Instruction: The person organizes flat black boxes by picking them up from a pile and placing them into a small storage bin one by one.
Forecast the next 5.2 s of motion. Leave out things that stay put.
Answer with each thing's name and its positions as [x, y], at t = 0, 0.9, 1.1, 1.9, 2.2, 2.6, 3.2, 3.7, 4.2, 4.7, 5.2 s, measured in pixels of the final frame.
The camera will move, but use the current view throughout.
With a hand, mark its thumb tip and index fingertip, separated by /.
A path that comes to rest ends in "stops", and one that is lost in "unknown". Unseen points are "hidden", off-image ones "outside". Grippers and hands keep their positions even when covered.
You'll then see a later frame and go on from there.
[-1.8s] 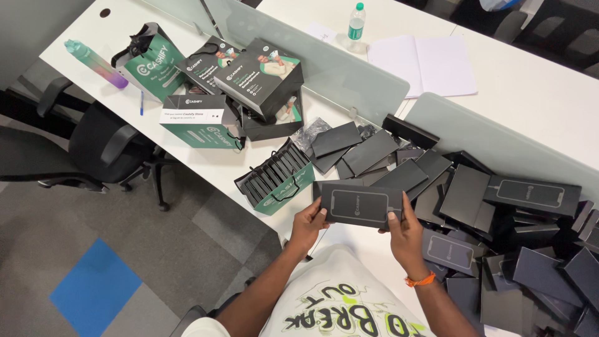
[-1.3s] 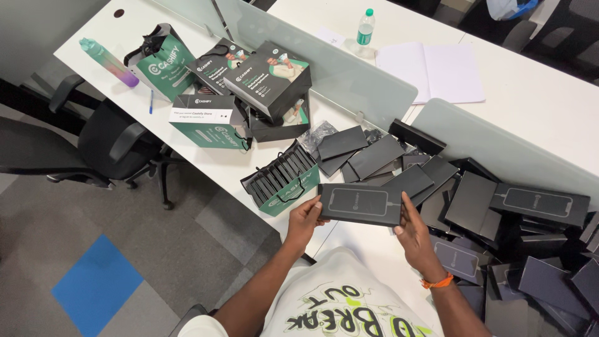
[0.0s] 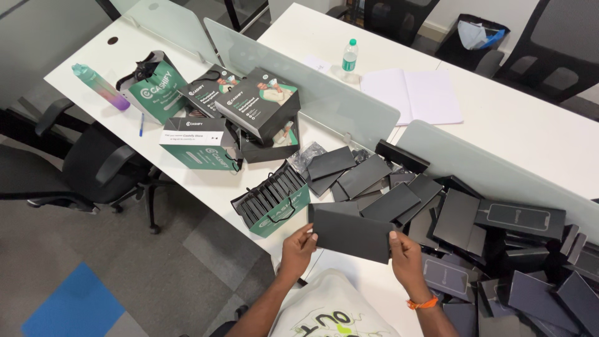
flat black phone box: [351, 234] [335, 238] [330, 230] [320, 189] [310, 188] [305, 183] [286, 178] [285, 178] [285, 177] [272, 182] [276, 192]
green paper bag of black boxes: [272, 201] [272, 201] [272, 201] [265, 193] [267, 192] [272, 189] [277, 189] [280, 186] [281, 187] stops
left hand: [315, 236]/[313, 225] [300, 243]/[306, 245] [294, 237]/[300, 236] [264, 210]/[274, 205] [266, 209]/[276, 204] [269, 208]/[279, 200] [276, 207]/[276, 207] [270, 205]/[276, 202] [271, 207]/[279, 192] [270, 206]/[276, 202] [269, 201]/[273, 187]
right hand: [392, 234]/[382, 245] [367, 239]/[371, 222] [358, 240]/[365, 212] [343, 202]/[357, 186] [330, 201]/[345, 187] [324, 197]/[338, 183] [305, 194]/[311, 176] [306, 193]/[309, 175] [309, 191]/[310, 171] [285, 193]/[285, 177] [285, 200]/[280, 185]

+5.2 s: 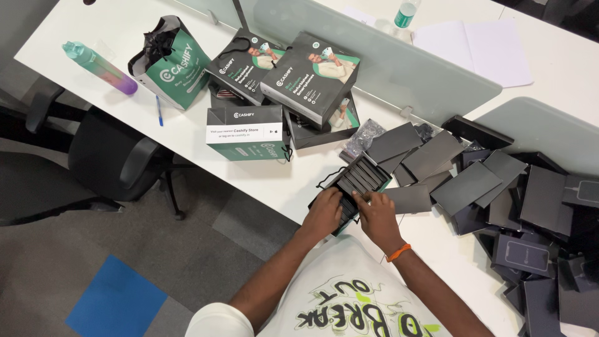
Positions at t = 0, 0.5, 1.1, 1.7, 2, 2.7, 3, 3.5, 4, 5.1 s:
flat black phone box: [542, 197] [542, 197] [542, 197] [542, 197] [542, 197] [542, 197] [542, 197] [542, 197] [542, 197] [570, 197]
green paper bag of black boxes: [350, 191] [349, 192] [347, 192] [342, 189] [337, 188] [339, 195] stops
left hand: [340, 210]/[341, 194] [334, 204]/[336, 186] [345, 210]/[337, 182] [330, 205]/[338, 189] [342, 208]/[352, 195] [363, 271]/[357, 250] [371, 271]/[362, 252] [376, 278]/[369, 259] stops
right hand: [361, 209]/[353, 193] [363, 210]/[349, 194] [380, 218]/[388, 199] [415, 272]/[429, 258] [408, 270]/[418, 257] [449, 285]/[449, 274] [462, 289]/[461, 278] [507, 232]/[513, 220] [515, 221]/[519, 209] [538, 215]/[545, 214]

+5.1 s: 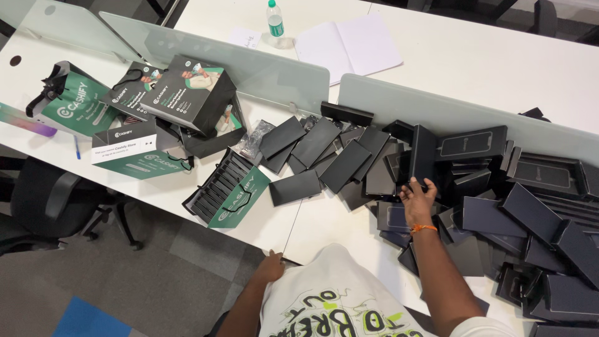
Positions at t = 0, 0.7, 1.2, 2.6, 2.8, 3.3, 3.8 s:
flat black phone box: [421, 156] [446, 159] [399, 156] [326, 196] [321, 197] [296, 202] [247, 184]
left hand: [286, 261]/[282, 250] [287, 262]/[282, 250] [291, 260]/[286, 248] [317, 221]/[321, 214] [324, 227]/[325, 222] [266, 210]/[270, 206] [232, 209]/[241, 209]
right hand: [412, 180]/[424, 178] [446, 182]/[437, 182] [422, 184]/[406, 196] [347, 220]/[343, 214] [349, 215]/[345, 208] [334, 193]/[331, 188] [280, 189]/[281, 165]

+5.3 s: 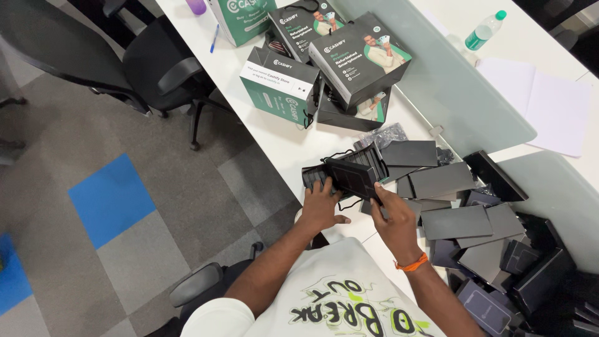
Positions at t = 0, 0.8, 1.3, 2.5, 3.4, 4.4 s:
flat black phone box: [352, 178] [359, 178] [362, 180] [354, 184] [338, 178] hidden
left hand: [349, 225]/[338, 193] [338, 219]/[340, 192] [338, 219]/[341, 190] [337, 221]/[340, 197] [334, 222]/[335, 198] [341, 203]/[331, 160]
right hand: [373, 200]/[377, 184] [380, 200]/[384, 184] [382, 200]/[387, 183] [369, 202]/[373, 187] [341, 190]/[345, 178] [368, 230]/[371, 215]

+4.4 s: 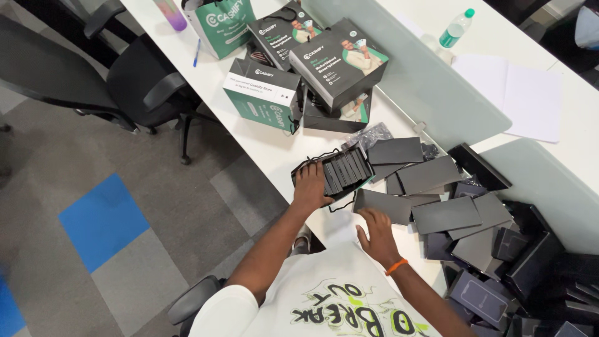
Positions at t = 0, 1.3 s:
right hand: [358, 227]/[361, 212] [397, 262]/[398, 252]

